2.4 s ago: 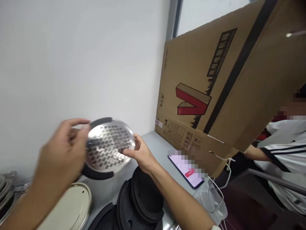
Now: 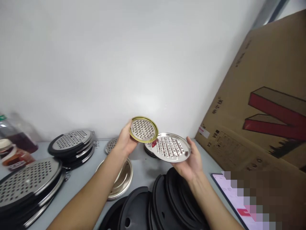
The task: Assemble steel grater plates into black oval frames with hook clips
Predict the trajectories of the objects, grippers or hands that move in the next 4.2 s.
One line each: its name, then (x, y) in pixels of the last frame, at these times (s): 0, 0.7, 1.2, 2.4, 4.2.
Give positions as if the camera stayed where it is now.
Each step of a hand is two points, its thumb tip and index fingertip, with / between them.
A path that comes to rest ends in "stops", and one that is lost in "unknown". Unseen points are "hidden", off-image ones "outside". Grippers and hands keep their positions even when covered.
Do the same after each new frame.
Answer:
steel grater lid: (168, 147) (156, 143) stops
gold metal tray: (144, 130) (113, 175) stops
perforated steel disc: (143, 130) (117, 173) (117, 173) (105, 154) hidden
black oval frame: (71, 143) (71, 143) (71, 143) (71, 143) (133, 146)
steel grater lid: (73, 140) (73, 140) (73, 140) (73, 140) (135, 137)
left hand: (134, 119)/(141, 121) (113, 158)/(115, 151) (120, 185)/(123, 161) (102, 143)/(106, 145) (136, 125)/(132, 125)
right hand: (186, 136)/(174, 136) (162, 136)/(164, 135) (159, 140)/(161, 136) (132, 162)/(131, 152) (162, 142)/(164, 127)

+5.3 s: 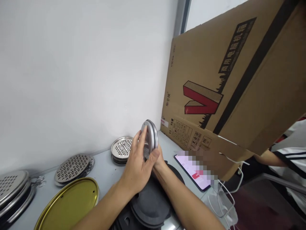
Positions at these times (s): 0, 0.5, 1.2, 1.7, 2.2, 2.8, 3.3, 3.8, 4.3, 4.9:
black oval frame: (152, 202) (152, 202) (152, 202) (152, 202) (152, 202) (152, 202) (152, 202) (152, 202) (152, 202) (126, 176)
steel grater lid: (153, 139) (153, 140) (145, 142) (143, 143) (133, 140) (128, 149) (124, 149) stops
silver metal tray: (149, 139) (147, 140) (139, 143) (99, 145) (58, 218) (59, 215) stops
perforated steel disc: hidden hidden hidden (102, 144) (67, 213) (67, 215) (70, 210) (47, 189) (72, 166) (63, 171)
left hand: (154, 147)/(146, 127) (158, 153)/(150, 131) (147, 152)/(141, 132) (89, 137)/(96, 137) (60, 194)/(65, 182) (77, 217)/(78, 191) (83, 216)/(81, 191) (65, 187)/(69, 172) (78, 165)/(75, 158) (124, 201)/(131, 171)
right hand: (151, 129)/(137, 130) (161, 128)/(144, 129) (151, 134)/(142, 130) (157, 128)/(146, 128) (136, 135)/(137, 130) (130, 141)/(133, 137) (118, 147)/(121, 141) (145, 135)/(147, 130) (172, 167)/(173, 159) (139, 152)/(139, 151)

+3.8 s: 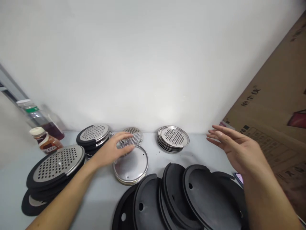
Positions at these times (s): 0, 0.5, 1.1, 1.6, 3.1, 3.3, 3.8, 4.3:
black oval frame: (210, 199) (210, 199) (192, 163) (152, 179) (136, 197) (138, 199) (187, 134) (214, 145)
perforated steel disc: (125, 141) (133, 133) (128, 134) stops
metal hook clip: hidden hidden hidden (179, 150) (153, 162) (152, 161) (194, 157) hidden
left hand: (135, 145)/(135, 136) (137, 134)/(134, 127) (194, 185)/(210, 162) (158, 156)/(163, 141) (133, 165)/(140, 153) (138, 169)/(145, 158) (183, 130)/(187, 127) (209, 147)/(210, 143)
right hand: (216, 131)/(214, 127) (243, 184)/(241, 175) (214, 147)/(207, 145) (180, 154)/(173, 146) (160, 163)/(151, 170) (155, 163)/(147, 174) (197, 155)/(192, 157) (202, 169)/(197, 170)

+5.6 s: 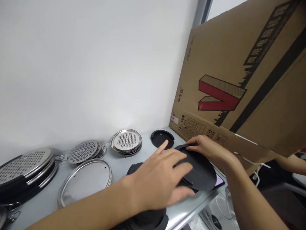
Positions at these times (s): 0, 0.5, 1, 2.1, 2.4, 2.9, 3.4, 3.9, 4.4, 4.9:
black oval frame: (195, 167) (157, 157) (88, 221) outside outside outside outside outside hidden hidden
metal hook clip: hidden (179, 173) (102, 167) (97, 205) (98, 207) outside outside outside outside (156, 154)
left hand: (194, 191)/(193, 168) (177, 197)/(176, 163) (99, 185)/(109, 168) (81, 216)/(97, 205) (84, 220)/(96, 204) outside/(93, 227) outside outside unknown
right hand: (184, 147)/(183, 150) (156, 142)/(156, 145) (112, 182)/(107, 150) (117, 219)/(91, 200) (109, 217)/(89, 202) outside outside outside/(113, 221) outside (157, 155)/(155, 158)

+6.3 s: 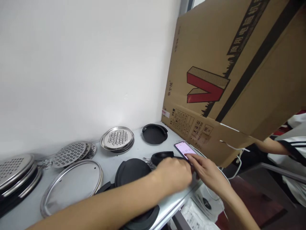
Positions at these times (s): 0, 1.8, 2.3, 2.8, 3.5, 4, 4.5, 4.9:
black oval frame: (155, 134) (155, 134) (155, 134) (155, 134) (152, 128) (153, 127) (158, 127) (158, 129)
black oval frame: (170, 163) outside (78, 229) (90, 181) (146, 146) (147, 142) (141, 138) (140, 137)
black oval frame: (133, 175) (133, 175) (133, 175) (133, 175) (133, 175) (133, 175) (133, 175) (137, 181)
metal hook clip: hidden outside outside (162, 163) hidden hidden hidden hidden
left hand: (183, 170)/(184, 166) outside unknown
right hand: (186, 154)/(181, 158) outside outside (161, 160)/(161, 166) (157, 138)/(161, 137) (162, 135)/(162, 131) (169, 133)/(165, 134) (164, 142)/(159, 137)

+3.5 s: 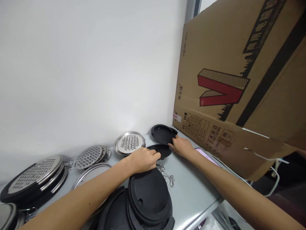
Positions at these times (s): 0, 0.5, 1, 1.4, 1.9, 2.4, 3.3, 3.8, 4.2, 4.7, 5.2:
black oval frame: (158, 152) (159, 147) (152, 143) (152, 143) (152, 143) (152, 143) (152, 143) (152, 143) (152, 143) hidden hidden
black oval frame: (149, 192) (149, 192) (149, 192) (150, 188) (138, 159) outside outside (134, 193) (145, 164) (153, 143) (151, 142)
metal hook clip: hidden hidden hidden hidden (161, 162) outside outside outside (138, 190) (172, 172) (170, 179)
left hand: (155, 160)/(155, 159) (160, 157)/(159, 152) (159, 154)/(159, 148) (158, 221)/(153, 204) (135, 162)/(137, 150) outside outside unknown
right hand: (170, 144)/(173, 143) (174, 141)/(175, 136) (182, 139)/(177, 139) (177, 149)/(171, 143) (166, 158)/(160, 151) outside outside outside (146, 191)/(140, 193) (176, 177)/(173, 177) (173, 172)/(172, 180)

